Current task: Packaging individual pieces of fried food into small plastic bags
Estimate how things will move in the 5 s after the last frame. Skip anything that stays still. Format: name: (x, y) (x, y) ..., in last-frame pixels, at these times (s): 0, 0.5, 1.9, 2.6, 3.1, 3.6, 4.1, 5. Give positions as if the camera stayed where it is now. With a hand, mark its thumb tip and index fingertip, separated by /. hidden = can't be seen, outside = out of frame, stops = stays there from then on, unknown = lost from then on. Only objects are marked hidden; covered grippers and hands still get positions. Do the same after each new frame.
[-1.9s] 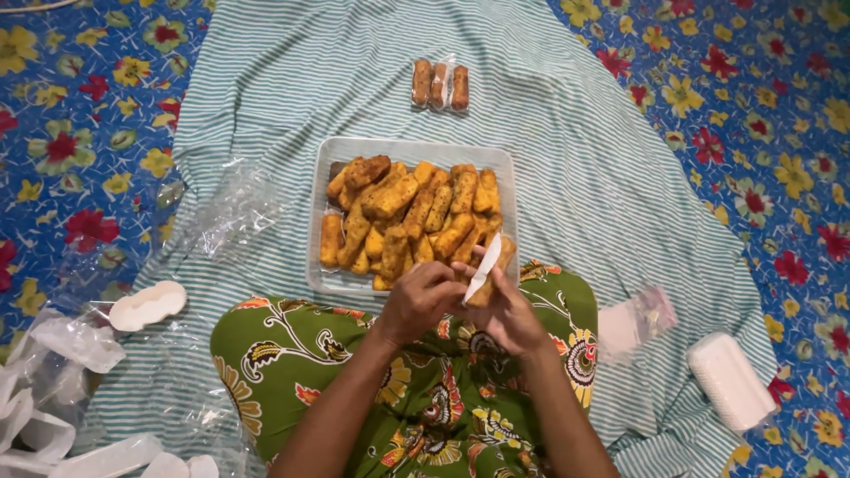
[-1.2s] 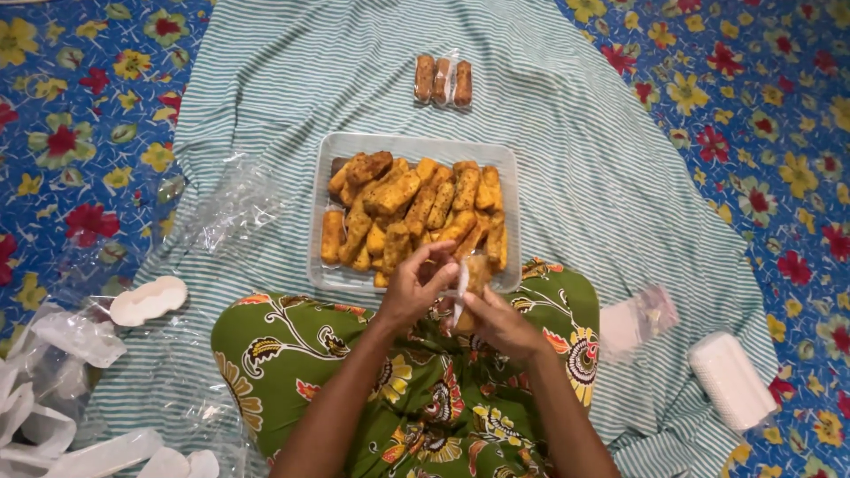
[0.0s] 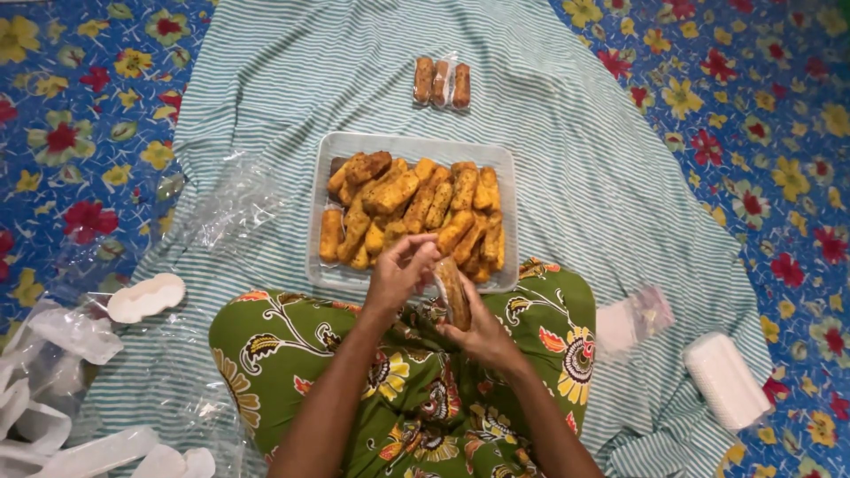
left hand: (428, 245)/(434, 236) (442, 272)/(451, 260) (448, 279)/(450, 267) (437, 262)/(436, 268) (432, 251)/(443, 264) (447, 266)/(433, 269) (442, 267)/(432, 273) (441, 263)/(445, 259)
right hand: (439, 340)/(451, 275) (445, 341)/(455, 279) (450, 348)/(460, 285) (452, 351)/(460, 288) (459, 343)/(458, 278) (462, 338)/(461, 269) (462, 340)/(461, 274) (445, 339)/(462, 280)

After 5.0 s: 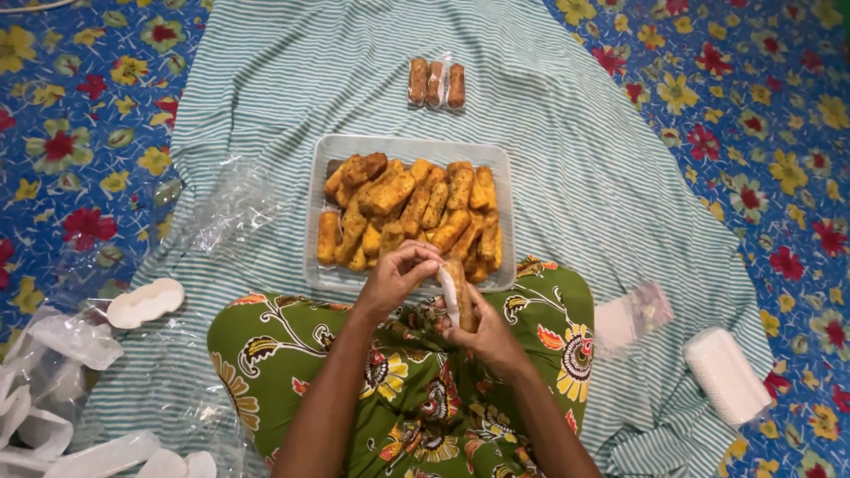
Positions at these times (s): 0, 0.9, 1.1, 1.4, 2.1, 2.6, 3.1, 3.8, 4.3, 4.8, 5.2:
fried roll in a clear bag with white liner: (456, 293) (452, 300) (451, 300) (454, 300) (469, 281) (474, 250) (472, 254) (474, 258) (477, 265) (472, 258) (469, 253)
left hand: (436, 264)/(440, 259) (436, 267)/(434, 272) (425, 252)/(426, 261) (440, 275)/(442, 265) (430, 256)/(427, 250) (459, 290)/(449, 252) (462, 290)/(451, 266) (457, 292)/(456, 262) (458, 299)/(464, 272) (454, 293)/(455, 263) (453, 289)/(452, 258)
right hand: (442, 339)/(458, 280) (438, 347)/(448, 287) (436, 344)/(450, 284) (442, 349)/(456, 286) (469, 295)/(467, 269) (466, 270)/(479, 247) (476, 252)/(481, 241) (511, 238)/(500, 232) (511, 236)/(511, 246) (488, 253)/(483, 231) (487, 250)/(481, 235)

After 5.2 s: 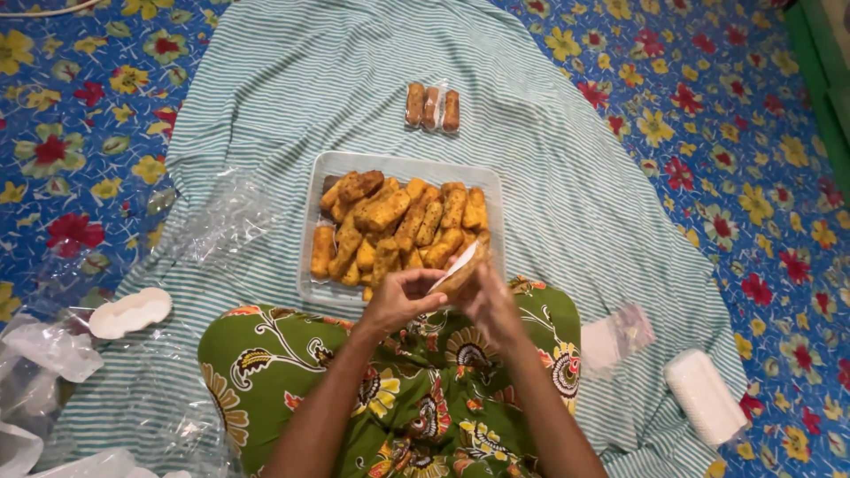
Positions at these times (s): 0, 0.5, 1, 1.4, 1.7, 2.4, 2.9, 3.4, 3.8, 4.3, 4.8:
fried roll in a clear bag with white liner: (460, 270) (460, 285) (444, 302) (432, 312) (434, 322) (437, 322) (435, 321) (432, 343) (458, 258) (485, 122) (477, 110)
left hand: (444, 304)/(443, 274) (437, 299)/(448, 290) (431, 306)/(437, 283) (423, 274)/(429, 259) (427, 285)/(430, 285) (428, 288)/(428, 284) (421, 274)/(427, 272) (430, 299)/(432, 292) (404, 259)/(404, 259) (415, 262)/(416, 269) (412, 271)/(412, 273)
right hand: (477, 266)/(471, 252) (455, 301)/(460, 276) (434, 330)/(446, 290) (431, 337)/(426, 301) (438, 350)/(420, 318) (439, 347)/(424, 308) (438, 352)/(422, 312) (441, 369)/(416, 330) (449, 279)/(456, 254) (478, 130)/(477, 127) (471, 118)/(474, 113)

